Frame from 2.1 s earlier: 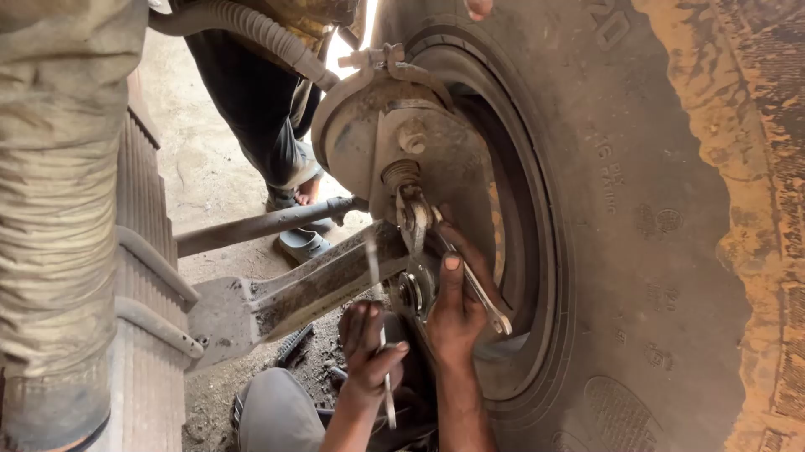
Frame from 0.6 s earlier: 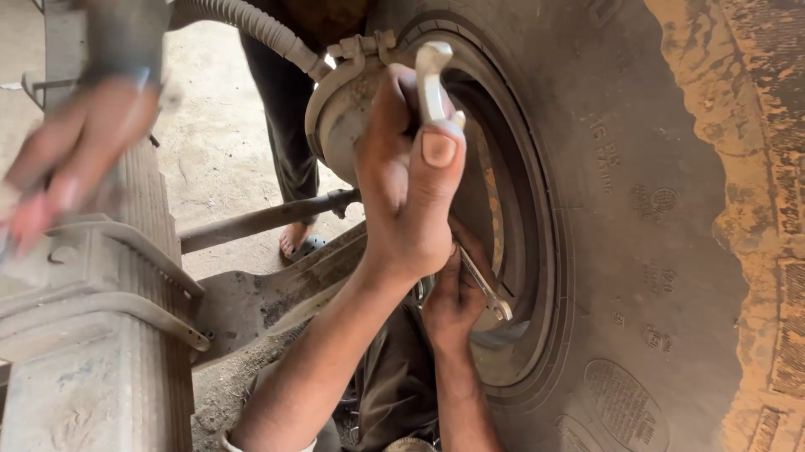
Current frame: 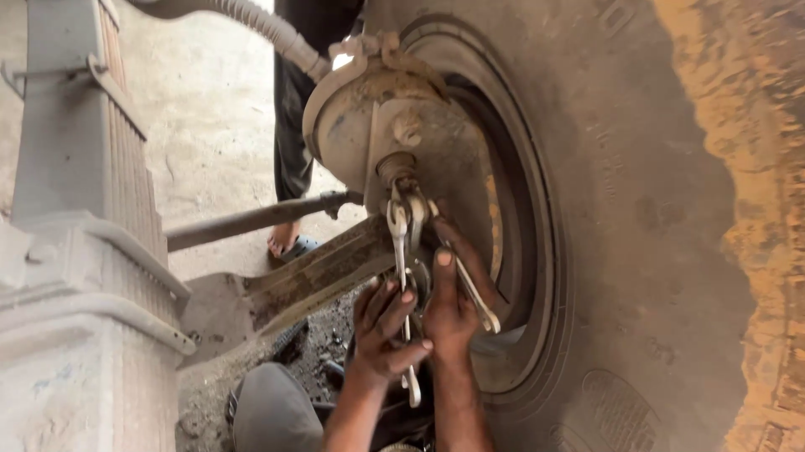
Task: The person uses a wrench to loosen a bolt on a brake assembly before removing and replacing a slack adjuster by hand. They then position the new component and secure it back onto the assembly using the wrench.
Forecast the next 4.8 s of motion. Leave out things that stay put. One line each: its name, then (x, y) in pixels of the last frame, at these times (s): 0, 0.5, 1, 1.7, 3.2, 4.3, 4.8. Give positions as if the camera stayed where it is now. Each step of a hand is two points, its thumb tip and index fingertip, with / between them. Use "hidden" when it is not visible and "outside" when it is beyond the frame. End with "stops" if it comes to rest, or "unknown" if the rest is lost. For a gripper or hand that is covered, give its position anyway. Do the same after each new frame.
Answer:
silver open-ended wrench: (405, 301) (287, 396) (403, 32) (442, 44) (438, 74) (470, 109) (463, 111)
silver open-ended wrench: (464, 274) (465, 274) (468, 278) (468, 281) (480, 286) (472, 328) (437, 306)
left hand: (442, 344)/(429, 340) (364, 340)/(352, 331) (384, 93)/(416, 82) (417, 107)/(453, 87) (486, 39)/(493, 45) (531, 65)/(507, 114) (519, 58)/(488, 119)
right hand: (445, 254)/(444, 226) (444, 251)/(440, 222) (446, 249)/(444, 219) (446, 249)/(443, 218) (453, 238)/(435, 225) (517, 325)/(477, 327) (477, 331)/(466, 298)

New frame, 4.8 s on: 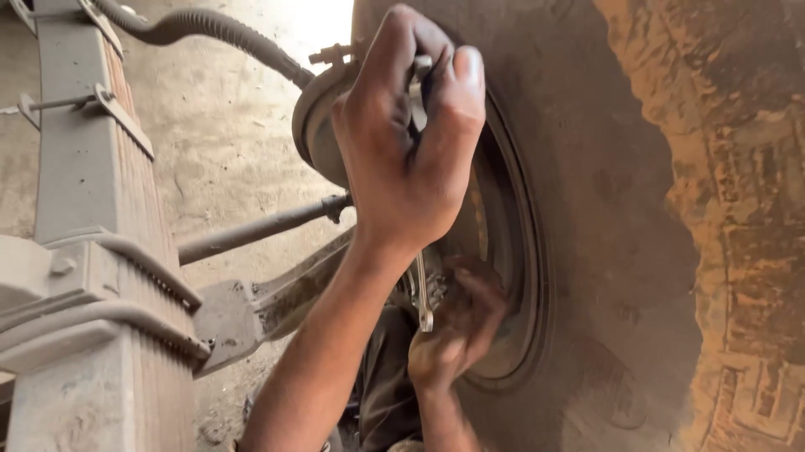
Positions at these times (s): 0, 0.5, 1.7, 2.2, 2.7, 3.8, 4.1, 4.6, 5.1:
silver open-ended wrench: (418, 98) (412, 57) (431, 135) (445, 188) (448, 158) (392, 77) (417, 120) hidden hidden
silver open-ended wrench: (421, 282) (435, 234) hidden hidden hidden (428, 233) hidden hidden hidden
left hand: (457, 48)/(441, 103) (454, 11)/(436, 76) (473, 92)/(463, 120) (495, 141)/(466, 160) (508, 110)/(474, 136) (418, 40)/(428, 43) (449, 100)/(462, 99) (421, 102)/(453, 136) (421, 127)/(454, 168)
right hand: (458, 300)/(449, 274) (522, 284)/(481, 308) (534, 242)/(504, 288) (524, 243)/(497, 270) (542, 253)/(511, 293) (553, 266)/(489, 279) (548, 289)/(483, 295) (531, 268)/(482, 295) (524, 270)/(491, 294)

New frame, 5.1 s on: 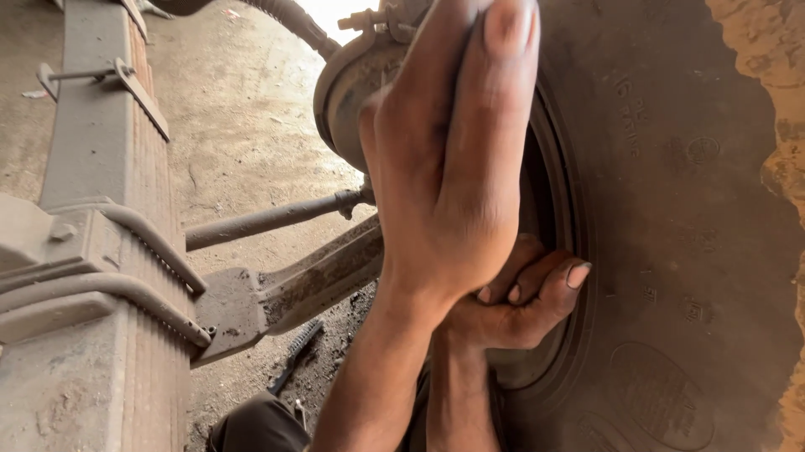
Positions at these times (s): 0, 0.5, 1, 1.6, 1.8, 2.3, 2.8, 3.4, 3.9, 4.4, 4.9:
silver open-ended wrench: hidden hidden hidden hidden hidden (462, 107) (467, 100) (463, 20) outside (489, 40) (510, 110)
left hand: (501, 4)/(528, 99) (508, 44)/(524, 118) outside/(492, 20) (488, 22)/outside (490, 49)/outside (527, 63)/(512, 127) (525, 44)/(508, 105) outside/(510, 37) outside outside/(549, 45) (559, 72)/(569, 68)
right hand: (581, 267)/(532, 296) (559, 251)/(528, 290) (583, 242)/(531, 276) (571, 251)/(529, 289) (572, 249)/(531, 285) (569, 255)/(531, 289) (577, 260)/(532, 294) (639, 280)/(539, 270) (624, 287)/(528, 274) (603, 275)/(527, 286) (596, 266)/(542, 285)

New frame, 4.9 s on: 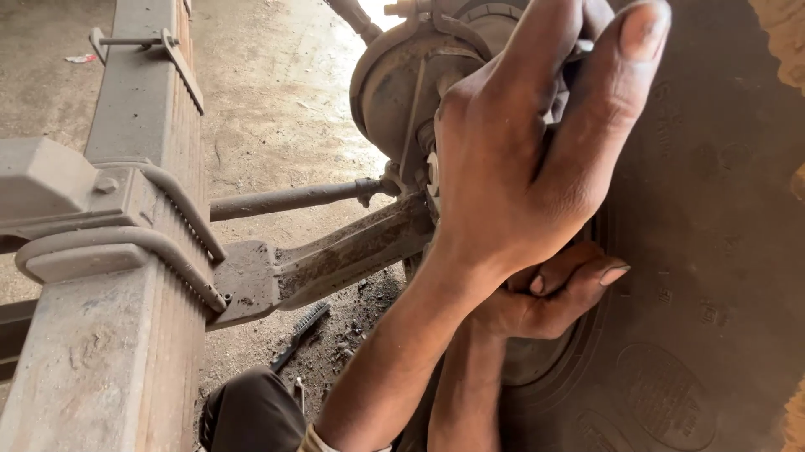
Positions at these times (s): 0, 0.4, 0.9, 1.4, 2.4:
silver open-ended wrench: (560, 100) (570, 166) (578, 173) (558, 54) (344, 235)
left hand: (612, 67)/(616, 70) (643, 129)/(621, 154) (683, 161)/(609, 144) (562, 97)/(552, 38) (347, 258)/(371, 239)
right hand: (611, 267)/(556, 281) (579, 267)/(595, 271) (604, 293)/(562, 292) (606, 278)/(537, 283) (515, 368)/(487, 379)

